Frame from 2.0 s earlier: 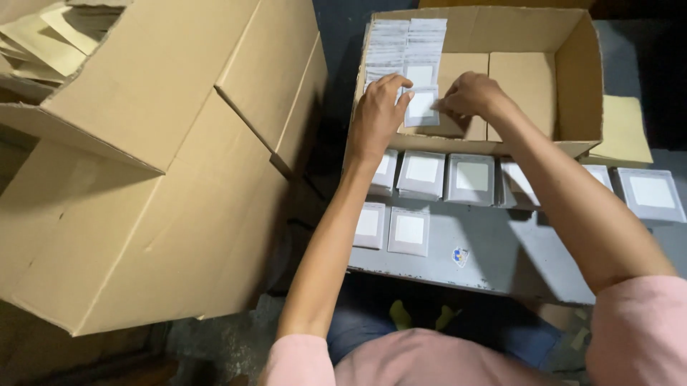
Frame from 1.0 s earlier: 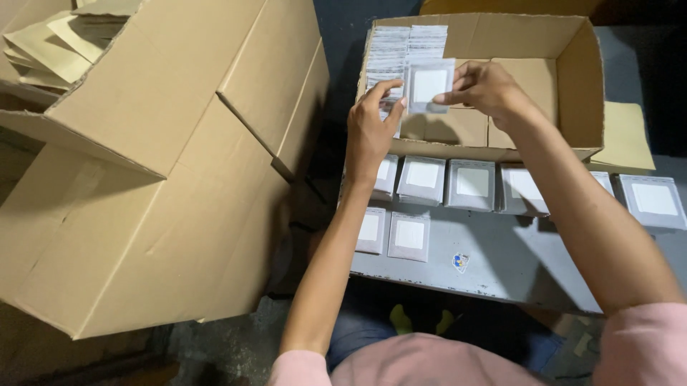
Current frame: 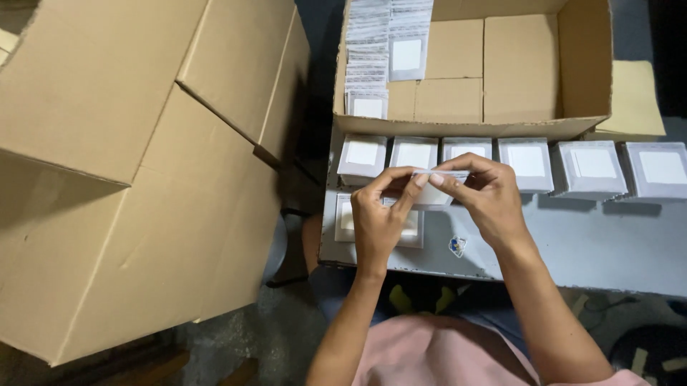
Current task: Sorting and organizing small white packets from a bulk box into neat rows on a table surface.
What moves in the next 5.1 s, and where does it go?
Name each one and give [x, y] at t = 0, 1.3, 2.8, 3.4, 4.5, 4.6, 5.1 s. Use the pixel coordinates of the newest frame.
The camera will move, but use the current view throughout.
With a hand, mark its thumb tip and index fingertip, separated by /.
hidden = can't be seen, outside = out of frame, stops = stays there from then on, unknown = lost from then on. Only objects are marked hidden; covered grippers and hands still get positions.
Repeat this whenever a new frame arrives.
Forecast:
small white square packet: [436, 188] [425, 211] [419, 215] [436, 221] [411, 238] [413, 240] [416, 238]
left hand: [425, 175]/[423, 173] [408, 190]/[417, 191] [400, 225]/[397, 223] [400, 226]/[403, 228] [399, 224]/[397, 231] [401, 223]/[398, 227] [401, 216]/[403, 228]
right hand: [427, 177]/[432, 166] [442, 184]/[436, 187] [431, 226]/[425, 216] [430, 232]/[444, 220] [422, 225]/[422, 208] [423, 229]/[423, 226] [425, 218]/[424, 220]

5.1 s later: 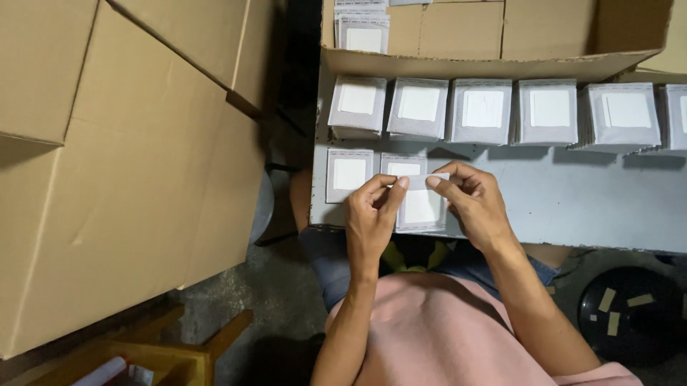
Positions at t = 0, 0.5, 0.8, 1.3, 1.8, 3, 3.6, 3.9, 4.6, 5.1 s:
small white square packet: [422, 204] [428, 199] [431, 195] [431, 196] [428, 188] [405, 203] [379, 207] [362, 197] [337, 177] [336, 178]
left hand: [406, 179]/[407, 192] [416, 182]/[414, 189] [425, 190]/[417, 197] [421, 187]/[415, 192] [413, 186]/[408, 187] [387, 201]/[385, 199] [364, 209]/[356, 210] [338, 201]/[339, 197] [313, 184]/[314, 177] [311, 185]/[310, 175]
right hand: [432, 179]/[430, 181] [438, 172]/[433, 176] [440, 176]/[440, 179] [435, 181]/[437, 186] [416, 202]/[422, 182] [407, 211]/[415, 189] [393, 215]/[399, 186] [384, 200]/[391, 176] [361, 178]/[365, 169] [359, 179]/[363, 168]

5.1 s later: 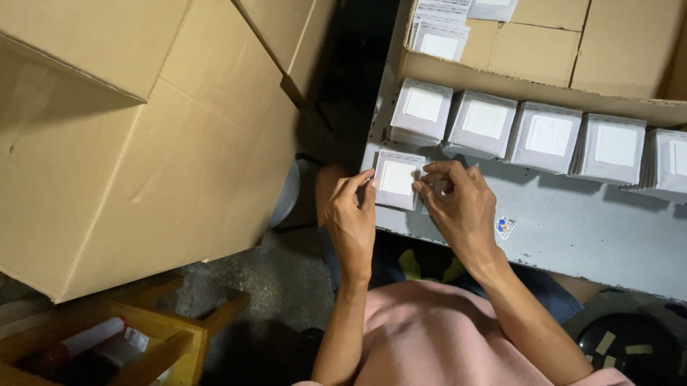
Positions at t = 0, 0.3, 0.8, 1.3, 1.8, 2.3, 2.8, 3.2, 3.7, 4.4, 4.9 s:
small white square packet: [494, 6] [494, 6] [494, 6] [494, 6] [494, 6] outside outside outside [575, 126] [537, 190] [514, 188]
left hand: [373, 182]/[372, 172] [373, 181]/[374, 172] [378, 183]/[372, 170] [450, 106]/[442, 77] [484, 4]/outside [479, 6]/outside outside outside [580, 139]/[551, 126] [528, 165]/[525, 168] [512, 167]/[506, 158]
right hand: [420, 183]/[428, 173] [420, 186]/[427, 176] [429, 186]/[438, 173] [540, 117]/[557, 108] [557, 7]/outside outside outside [608, 0]/outside [599, 95]/[593, 93] [566, 159]/[553, 158] [517, 196]/[521, 183]

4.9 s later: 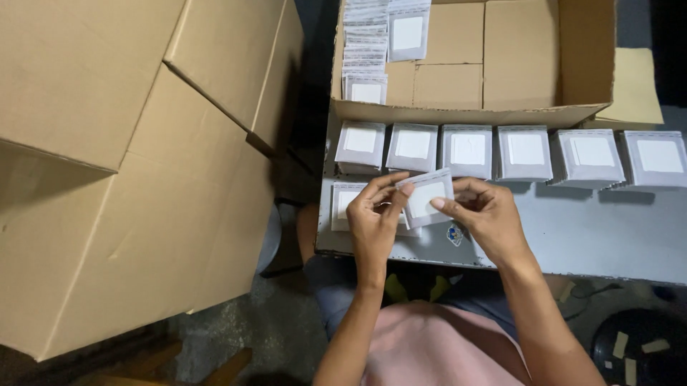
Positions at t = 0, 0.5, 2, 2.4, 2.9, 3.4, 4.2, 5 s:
small white square packet: [427, 198] [424, 186] [431, 224] [429, 222] [429, 228] [429, 224] [419, 219] [420, 211]
left hand: [411, 181]/[410, 175] [420, 211]/[405, 191] [417, 207]/[401, 179] [422, 205]/[417, 195] [411, 204]/[415, 206] [422, 207]/[418, 208] [423, 214]/[413, 207] [423, 224]/[409, 212]
right hand: [432, 205]/[435, 193] [438, 202]/[438, 182] [430, 225]/[435, 219] [431, 210]/[442, 184] [430, 202]/[437, 181] [429, 205]/[438, 176] [438, 211]/[444, 185] [431, 222]/[436, 208]

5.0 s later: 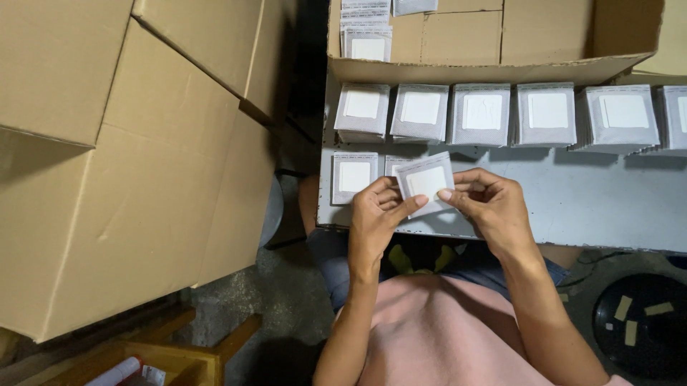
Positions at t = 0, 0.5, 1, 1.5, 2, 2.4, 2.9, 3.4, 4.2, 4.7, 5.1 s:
small white square packet: [426, 184] [441, 191] [484, 179] [439, 193] [366, 190] [345, 179] [341, 179] [341, 181] [342, 181] [345, 180] [352, 182]
left hand: [430, 199]/[414, 185] [432, 216]/[421, 202] [355, 189]/[355, 179] [345, 197]/[334, 185] [346, 198]/[340, 185] [325, 186]/[323, 176] [323, 186]/[320, 178] [320, 188]/[318, 182] [322, 183]/[319, 176] [324, 180]/[320, 174] [341, 143]/[330, 131]
right hand: [438, 195]/[444, 180] [442, 196]/[447, 190] [493, 184]/[495, 176] [450, 199]/[453, 186] [375, 202]/[376, 181] [363, 185]/[372, 156] [357, 183]/[368, 161] [359, 183]/[368, 163] [369, 192]/[371, 171] [368, 192]/[371, 172] [418, 148]/[421, 147]

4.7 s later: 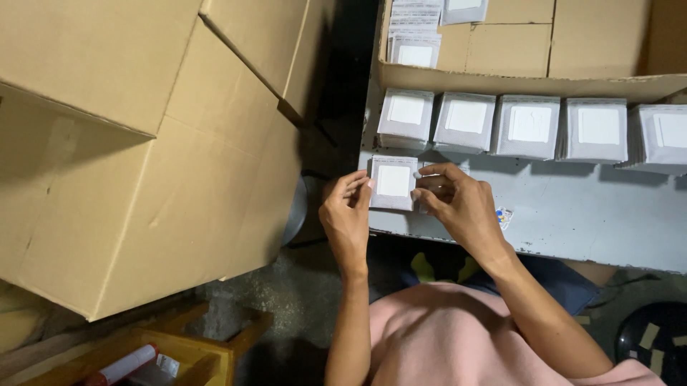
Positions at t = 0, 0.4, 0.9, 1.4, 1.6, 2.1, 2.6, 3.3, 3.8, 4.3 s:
small white square packet: [465, 6] [465, 6] [465, 6] outside outside outside [529, 11] [540, 136] [535, 148] [531, 157]
left hand: [372, 181]/[366, 175] [398, 145]/[387, 132] [463, 13]/outside outside outside outside outside [541, 104]/[528, 111] [519, 120]/[521, 123] [528, 133]/[522, 129]
right hand: [416, 196]/[419, 175] [475, 154]/[478, 153] [531, 23]/[535, 18] outside outside outside [529, 40]/[541, 24] [527, 123]/[532, 115] [540, 124]/[536, 120] [532, 138]/[530, 132]

